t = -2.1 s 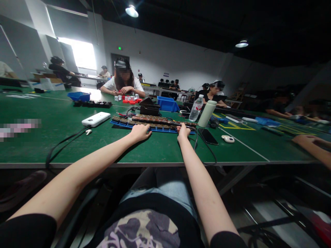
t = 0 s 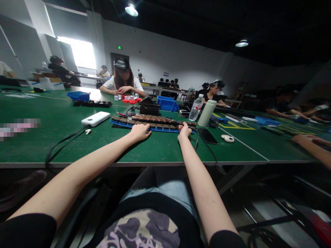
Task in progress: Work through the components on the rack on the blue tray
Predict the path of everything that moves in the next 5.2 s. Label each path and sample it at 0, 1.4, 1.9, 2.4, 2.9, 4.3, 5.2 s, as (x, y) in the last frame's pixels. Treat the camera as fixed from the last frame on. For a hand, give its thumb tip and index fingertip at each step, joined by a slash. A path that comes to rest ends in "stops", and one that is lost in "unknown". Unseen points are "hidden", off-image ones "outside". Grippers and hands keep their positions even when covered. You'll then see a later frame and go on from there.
black cable with reddish probe: (186, 127) (186, 128) (186, 128) (185, 127) (183, 127) (176, 125) (179, 125)
left hand: (150, 131)/(148, 127) (150, 131)/(148, 127) (150, 131)/(148, 127) (150, 131)/(147, 127) (150, 131)/(147, 126) (146, 128)/(143, 124) (144, 127)/(141, 122)
right hand: (183, 123)/(182, 125) (183, 124)/(182, 126) (183, 124)/(181, 125) (182, 123)/(181, 125) (181, 122)/(180, 124) (170, 122)/(171, 123) (174, 120)/(176, 122)

